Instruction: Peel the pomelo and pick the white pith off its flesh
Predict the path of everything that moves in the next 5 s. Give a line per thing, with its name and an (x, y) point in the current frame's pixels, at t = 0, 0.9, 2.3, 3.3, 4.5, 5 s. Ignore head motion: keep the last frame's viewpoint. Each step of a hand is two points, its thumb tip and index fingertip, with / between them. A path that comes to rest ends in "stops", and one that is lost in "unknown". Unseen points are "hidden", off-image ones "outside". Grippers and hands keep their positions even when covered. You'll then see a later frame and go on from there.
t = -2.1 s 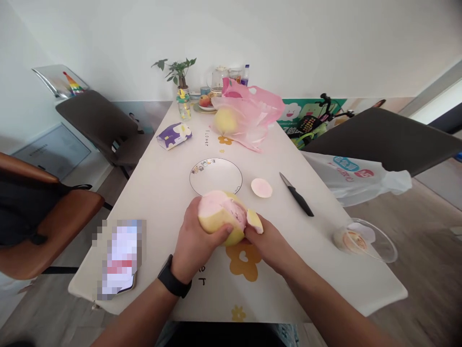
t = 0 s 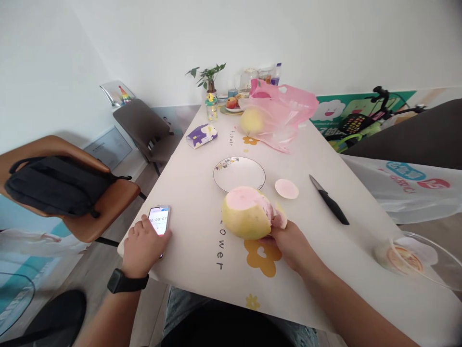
pomelo: (247, 213) (246, 213) (224, 214) (247, 215) (252, 216) (254, 216)
long strip of pomelo peel: hidden hidden (276, 229) (290, 200) (298, 201) (298, 201)
left hand: (166, 228)/(143, 215) (257, 222)/(226, 188) (214, 213)/(201, 202) (246, 218)/(225, 187) (257, 230)/(244, 191) (257, 226)/(243, 190)
right hand: (261, 225)/(257, 221) (262, 224)/(260, 224) (257, 225)/(262, 224) (294, 200)/(301, 209) (273, 213)/(265, 215) (279, 214)/(261, 202)

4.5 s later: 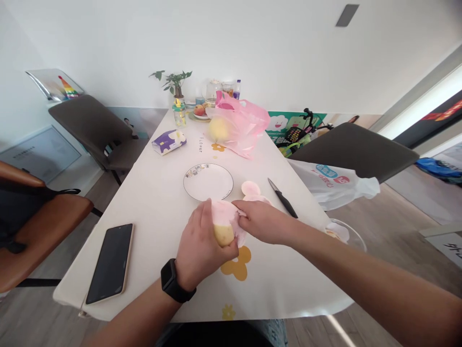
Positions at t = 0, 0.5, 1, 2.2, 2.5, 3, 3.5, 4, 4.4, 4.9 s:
pomelo: (223, 223) (224, 222) (220, 224) (215, 223) (213, 225) (206, 223) (204, 222) (206, 224) (218, 236) (223, 237)
curved piece of pomelo peel: hidden hidden hidden (246, 237) (264, 233) (256, 199) (270, 203) stops
left hand: (228, 236)/(214, 199) (228, 232)/(213, 198) (223, 233)/(208, 200) (213, 226)/(197, 201) (208, 224)/(189, 201) (197, 219)/(182, 199) (193, 218)/(181, 199) (198, 223)/(183, 199) (217, 250)/(211, 207) (221, 255)/(215, 209)
right hand: (241, 217)/(235, 220) (247, 217)/(230, 207) (241, 226)/(235, 221) (241, 236)/(238, 221) (270, 222)/(262, 222) (258, 202)/(263, 197) (224, 226)/(215, 215) (235, 226)/(223, 220) unknown

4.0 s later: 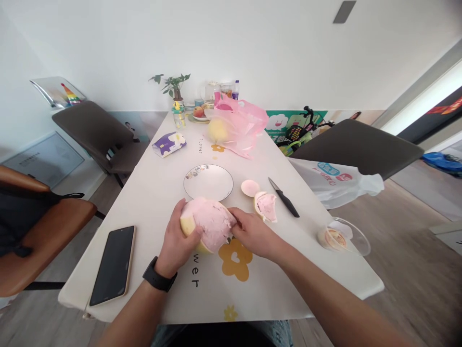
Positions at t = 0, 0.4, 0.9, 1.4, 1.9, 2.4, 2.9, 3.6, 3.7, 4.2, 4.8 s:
pomelo: (206, 225) (219, 236) (223, 238) (221, 238) (215, 239) (217, 239) (218, 230) (218, 222) (218, 224) (221, 221) (219, 225)
small piece of pomelo peel: hidden hidden hidden hidden (277, 201) (253, 196) (237, 194) stops
left hand: (199, 224)/(184, 200) (218, 251)/(211, 207) (222, 255)/(215, 209) (221, 252)/(210, 211) (214, 251)/(197, 213) (215, 252)/(200, 214) (218, 245)/(209, 207) (217, 237)/(209, 199) (217, 238)/(210, 199) (218, 232)/(213, 198) (220, 238)/(212, 206)

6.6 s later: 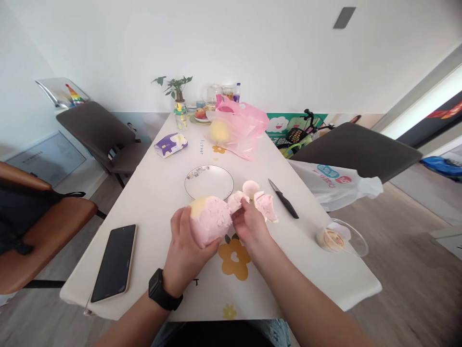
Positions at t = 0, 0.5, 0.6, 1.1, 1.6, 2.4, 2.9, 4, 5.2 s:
pomelo: (209, 220) (211, 221) (212, 221) (211, 221) (208, 216) (205, 215) (214, 217) (217, 220) (238, 226)
large piece of pomelo peel: (237, 201) (292, 177) (281, 190) (275, 205) (275, 205) (275, 205) (275, 205) hidden hidden
left hand: (215, 237)/(191, 206) (215, 238)/(191, 206) (216, 237)/(192, 205) (210, 238)/(198, 200) (213, 232)/(193, 201) (210, 225)/(190, 197) (216, 226)/(198, 196) (217, 239)/(207, 201) (247, 244)/(239, 207)
right hand: (242, 194)/(238, 201) (285, 175)/(284, 179) (278, 184)/(277, 188) (230, 214)/(223, 200) (230, 217)/(219, 210) (231, 206)/(220, 207) (238, 215)/(226, 205) (251, 188)/(248, 194) (245, 212)/(246, 216)

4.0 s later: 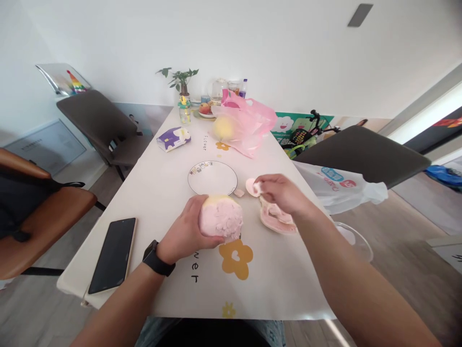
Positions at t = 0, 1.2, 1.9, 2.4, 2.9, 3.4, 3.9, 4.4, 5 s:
pomelo: (220, 218) (242, 225) (237, 222) (236, 219) (238, 220) (234, 221) (236, 227) (240, 230) (243, 231)
left hand: (220, 237)/(211, 198) (250, 244)/(244, 206) (243, 242)/(234, 204) (245, 237)/(232, 202) (246, 239)/(232, 204) (239, 239)/(225, 206) (238, 248)/(228, 204) (242, 252)/(234, 208) (248, 251)/(240, 210)
right hand: (257, 187)/(254, 193) (250, 212)/(251, 215) (238, 204)/(241, 206) (245, 201)/(241, 205) unknown

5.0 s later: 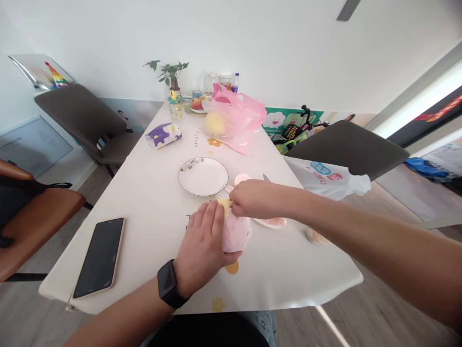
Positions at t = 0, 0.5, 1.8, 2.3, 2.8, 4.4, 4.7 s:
pomelo: (231, 227) (222, 216) (220, 216) (215, 214) (216, 216) (205, 214) (208, 217)
left hand: (236, 245)/(227, 205) (225, 238)/(229, 205) (227, 229)/(222, 205) (228, 228)/(223, 203) (224, 229)/(219, 203) (212, 226)/(194, 199) (214, 231)/(206, 203)
right hand: (236, 207)/(245, 212) (235, 208)/(239, 207) (226, 201)/(229, 203) (227, 193)/(228, 198) (220, 195)/(220, 200) (236, 192)/(238, 179) (223, 207)/(229, 204)

